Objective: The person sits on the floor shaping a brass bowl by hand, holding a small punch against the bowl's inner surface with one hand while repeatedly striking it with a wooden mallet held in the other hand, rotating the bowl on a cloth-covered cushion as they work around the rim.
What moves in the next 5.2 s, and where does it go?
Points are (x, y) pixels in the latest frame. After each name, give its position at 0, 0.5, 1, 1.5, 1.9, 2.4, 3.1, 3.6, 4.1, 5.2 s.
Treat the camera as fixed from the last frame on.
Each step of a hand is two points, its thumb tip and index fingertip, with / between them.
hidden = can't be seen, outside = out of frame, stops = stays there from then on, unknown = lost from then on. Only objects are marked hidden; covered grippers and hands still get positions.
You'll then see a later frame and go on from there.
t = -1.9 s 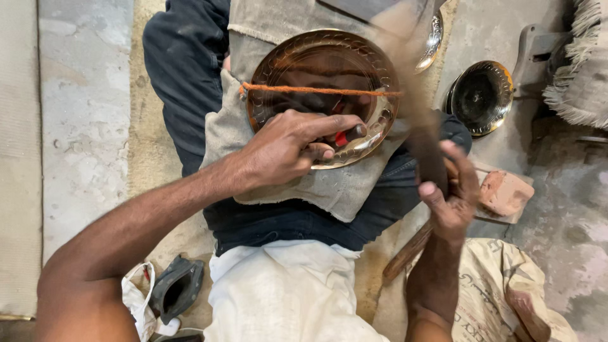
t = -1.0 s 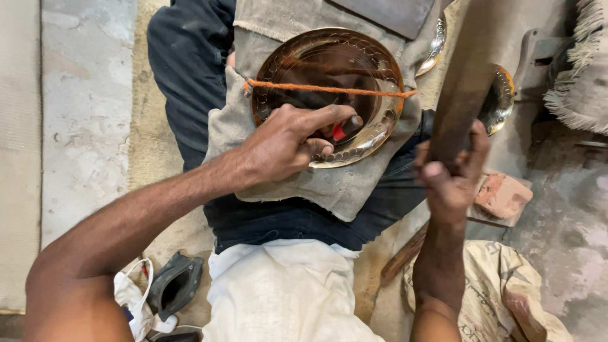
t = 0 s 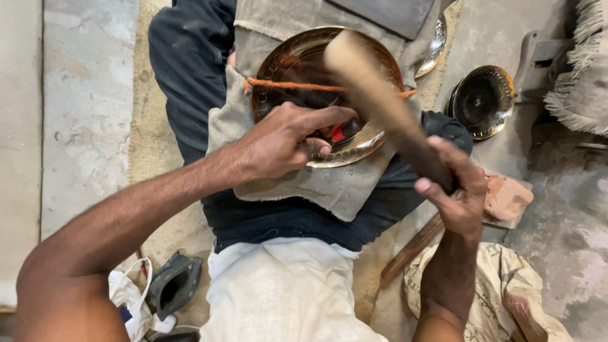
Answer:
metal punch with red band: (340, 132) (343, 133) (342, 135) (340, 135) (341, 136) (340, 137) (342, 138) (347, 139) stops
flat wooden mallet: (391, 114) (400, 112) (390, 117) (374, 120) (469, 101) (383, 128) (424, 126) (413, 133) (393, 141) (394, 147)
left hand: (331, 145)/(357, 108) (331, 148)/(360, 116) (333, 150)/(362, 113) (324, 147)/(353, 123) (330, 153)/(359, 117) (326, 152)/(357, 122) (327, 150)/(364, 122) (326, 147)/(370, 123) stops
right hand: (414, 182)/(436, 144) (411, 188)/(432, 148) (416, 186)/(440, 148) (395, 189)/(415, 153) (423, 188)/(464, 151) (394, 195)/(421, 163) (411, 204)/(440, 168) (397, 198)/(422, 164) (389, 197)/(416, 169) (388, 199)/(415, 173)

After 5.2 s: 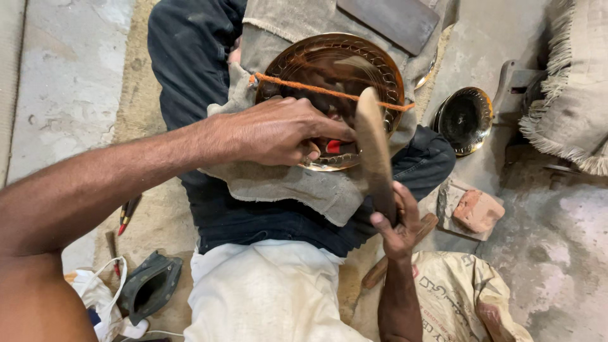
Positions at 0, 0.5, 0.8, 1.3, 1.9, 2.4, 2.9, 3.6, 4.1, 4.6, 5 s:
large engraved brass bowl: (330, 101) (330, 101) (330, 101) (330, 101) (330, 101) (330, 101) (330, 101) (330, 101) (330, 101) (315, 100) (313, 102)
metal punch with red band: (334, 146) (332, 148) (327, 138) (329, 137) (327, 138) (329, 140) (328, 141) (326, 139) (323, 140) (280, 65) (282, 69)
flat wooden mallet: (376, 157) (419, 160) (413, 178) (365, 180) (360, 182) (405, 196) (386, 187) (358, 186) (355, 184) (432, 101) (425, 77)
left hand: (315, 155)/(356, 137) (310, 153)/(357, 139) (310, 147)/(345, 133) (311, 148)/(348, 126) (308, 144)/(344, 128) (307, 144)/(347, 133) (307, 145)/(343, 134) (302, 144)/(346, 133) (297, 140)/(339, 133) (277, 66)/(303, 47) (257, 80)/(289, 46)
right hand: (367, 207)/(395, 184) (377, 222)/(413, 194) (365, 235)/(361, 210) (354, 235)/(349, 225) (348, 238)/(342, 226) (360, 238)/(355, 223) (356, 238)/(349, 225) (344, 240)/(335, 227) (344, 238)/(340, 228) (351, 156)/(374, 150) (361, 144)/(386, 126)

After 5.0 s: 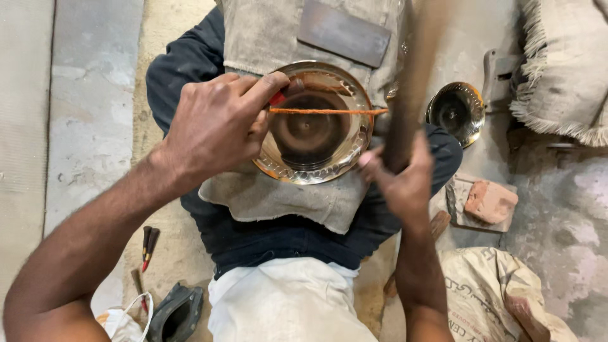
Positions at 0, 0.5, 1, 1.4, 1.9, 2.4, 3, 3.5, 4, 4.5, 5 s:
metal punch with red band: (278, 97) (304, 137) (335, 149) (335, 148) (332, 150) (328, 150) stops
flat wooden mallet: (416, 81) (417, 92) (376, 104) (382, 91) (385, 93) (391, 97) (386, 110) (354, 128) (373, 115) (360, 136) (363, 121)
left hand: (257, 111)/(281, 75) (308, 158)/(316, 122) (334, 164)/(343, 132) (334, 166)/(339, 126) (331, 165)/(337, 129) (325, 164)/(334, 134) (323, 168)/(331, 133) (324, 164)/(334, 130) (325, 165)/(335, 127) (328, 167)/(332, 142) (325, 163)/(333, 131)
right hand: (365, 154)/(387, 133) (388, 164)/(413, 154) (413, 177)/(434, 125) (432, 156)/(442, 106) (427, 165)/(439, 115) (414, 182)/(416, 139) (417, 179)/(434, 132) (410, 174)/(416, 132) (415, 179)/(425, 133) (411, 188)/(417, 144) (417, 172)/(427, 134)

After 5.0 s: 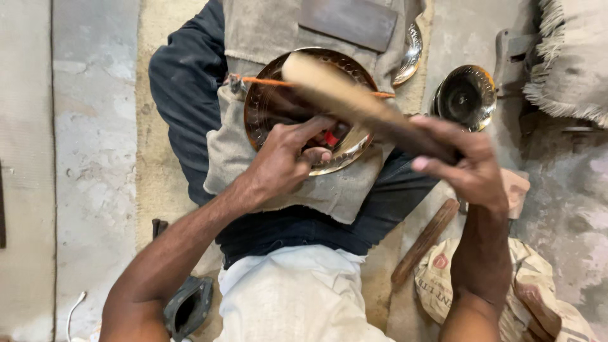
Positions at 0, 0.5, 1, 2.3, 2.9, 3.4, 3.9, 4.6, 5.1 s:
flat wooden mallet: (369, 107) (395, 85) (366, 122) (403, 110) (371, 128) (377, 122) (363, 130) (367, 120) (368, 121)
left hand: (330, 152)/(338, 118) (327, 152)/(340, 114) (334, 156)/(344, 125) (328, 155)/(349, 121) (325, 154)/(347, 123) (325, 160)/(347, 124) (324, 158)/(345, 126) (323, 155)/(337, 123) (312, 150)/(340, 116)
right hand: (425, 159)/(435, 120) (420, 162)/(435, 111) (411, 176)/(421, 129) (428, 178)/(443, 137) (403, 186)/(422, 147) (405, 186)/(423, 145) (395, 191)/(410, 152) (402, 177)/(419, 139) (398, 184)/(415, 147)

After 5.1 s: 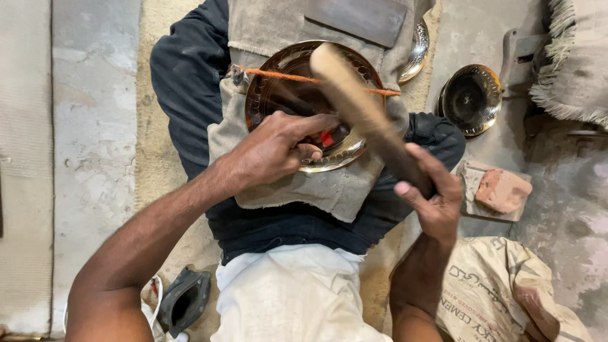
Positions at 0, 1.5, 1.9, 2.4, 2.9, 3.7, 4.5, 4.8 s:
flat wooden mallet: (371, 119) (390, 125) (437, 103) (467, 91) (454, 91) (400, 119) (449, 107) (449, 97)
left hand: (313, 147)/(343, 114) (302, 151)/(344, 123) (316, 153)/(341, 121) (317, 150)/(345, 120) (320, 151)/(345, 120) (317, 148)/(353, 123) (318, 147)/(347, 117) (319, 145)/(347, 118)
right hand: (398, 184)/(417, 147) (386, 201)/(407, 167) (409, 185)/(437, 152) (411, 178)/(434, 143) (405, 184)/(428, 151) (389, 199)/(408, 165) (411, 195)/(437, 161) (388, 190)/(416, 151)

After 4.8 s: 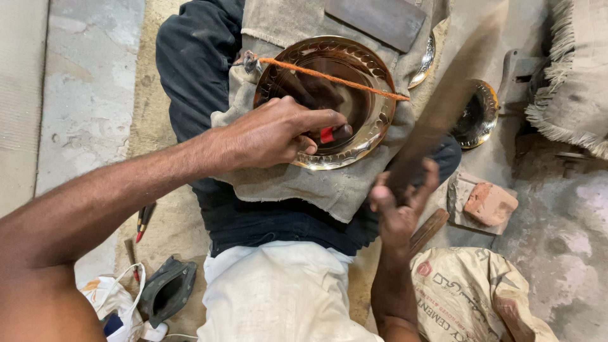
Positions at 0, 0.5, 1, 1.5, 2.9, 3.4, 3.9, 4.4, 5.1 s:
flat wooden mallet: (445, 109) (450, 115) (365, 140) (365, 147) (434, 187) (371, 168) (364, 172) (363, 172) (415, 186)
left hand: (315, 144)/(345, 120) (309, 140)/(346, 118) (308, 141)/(339, 125) (313, 144)/(343, 122) (308, 141)/(347, 129) (309, 143)/(346, 127) (304, 142)/(343, 130) (305, 142)/(345, 133) (297, 143)/(338, 133)
right hand: (378, 195)/(408, 159) (374, 197)/(404, 165) (370, 206)/(402, 174) (362, 216)/(391, 183) (355, 229)/(365, 216) (349, 235)/(357, 222) stops

